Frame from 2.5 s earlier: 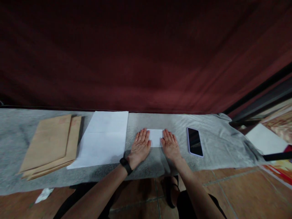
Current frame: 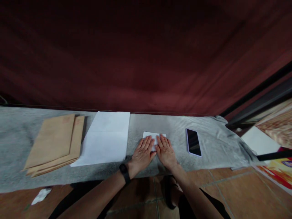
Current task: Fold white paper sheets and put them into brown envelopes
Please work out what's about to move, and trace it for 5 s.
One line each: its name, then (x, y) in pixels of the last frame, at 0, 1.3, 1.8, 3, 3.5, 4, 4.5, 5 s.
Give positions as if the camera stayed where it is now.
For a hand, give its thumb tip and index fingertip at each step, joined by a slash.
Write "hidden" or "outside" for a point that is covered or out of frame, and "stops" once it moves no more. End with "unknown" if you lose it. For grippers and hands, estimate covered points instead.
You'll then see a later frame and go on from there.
left hand: (155, 153)/(155, 141) (153, 162)/(152, 146) (155, 151)/(154, 140) (155, 149)/(154, 137) (151, 147)/(148, 136) stops
right hand: (157, 146)/(157, 137) (158, 147)/(160, 137) (160, 147)/(162, 137) (157, 147)/(157, 137) (162, 146)/(163, 137) (161, 147)/(160, 137) (157, 151)/(158, 139) (160, 149)/(163, 138)

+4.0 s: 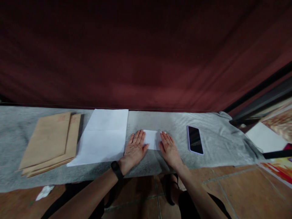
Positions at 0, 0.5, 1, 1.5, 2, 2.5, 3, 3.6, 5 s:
left hand: (147, 145)/(145, 134) (147, 145)/(145, 134) (148, 146)/(145, 134) (147, 146)/(146, 135) (149, 148)/(150, 138) (150, 150)/(153, 142) (147, 145)/(152, 141) (148, 134)/(148, 132) (156, 156)/(155, 141)
right hand: (160, 145)/(160, 135) (156, 149)/(157, 137) (160, 147)/(163, 135) (153, 150)/(155, 138) (156, 148)/(160, 136) (159, 147)/(161, 136) (168, 136)/(167, 132) (164, 137)/(163, 137) (157, 144)/(157, 135)

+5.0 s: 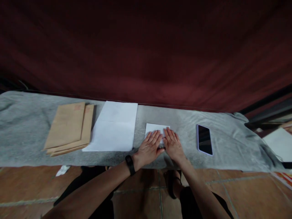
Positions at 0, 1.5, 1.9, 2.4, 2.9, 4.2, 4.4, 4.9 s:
left hand: (163, 151)/(163, 137) (154, 140)/(152, 129) (156, 142)/(152, 130) (151, 154)/(151, 141) (150, 140)/(149, 131) unknown
right hand: (165, 139)/(164, 130) (162, 137)/(165, 127) (163, 137)/(166, 128) (163, 136)/(165, 128) (163, 136)/(166, 127) (163, 145)/(161, 134) (164, 141)/(160, 134) (160, 137)/(157, 129)

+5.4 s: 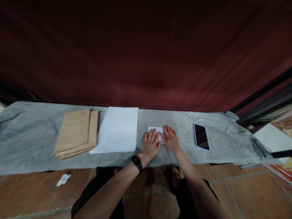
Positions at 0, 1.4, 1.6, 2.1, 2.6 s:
left hand: (160, 143)/(160, 133) (159, 144)/(156, 134) (156, 137)/(155, 123) (155, 144)/(160, 137) (150, 144)/(157, 136)
right hand: (163, 135)/(164, 127) (164, 132)/(164, 129) (167, 127)/(166, 127) (170, 141)/(167, 142) (161, 140)/(159, 132)

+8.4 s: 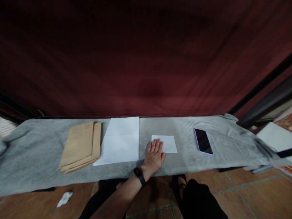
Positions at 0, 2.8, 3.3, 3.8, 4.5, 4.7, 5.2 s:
left hand: (163, 155)/(163, 144) (163, 154)/(163, 143) (164, 154)/(163, 144) (164, 155)/(163, 144) (165, 154)/(164, 144) (164, 152)/(162, 144) (161, 147)/(157, 138)

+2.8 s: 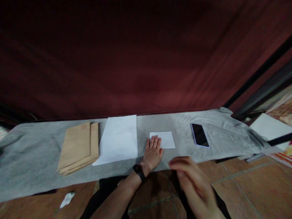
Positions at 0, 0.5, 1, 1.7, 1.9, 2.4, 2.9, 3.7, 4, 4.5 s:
left hand: (162, 150)/(161, 140) (163, 150)/(161, 140) (163, 150)/(161, 140) (164, 150)/(163, 140) (163, 148)/(161, 140) (159, 143)/(155, 135) (167, 149)/(166, 139) (162, 146)/(159, 136) (162, 147)/(161, 138) (161, 148)/(155, 138)

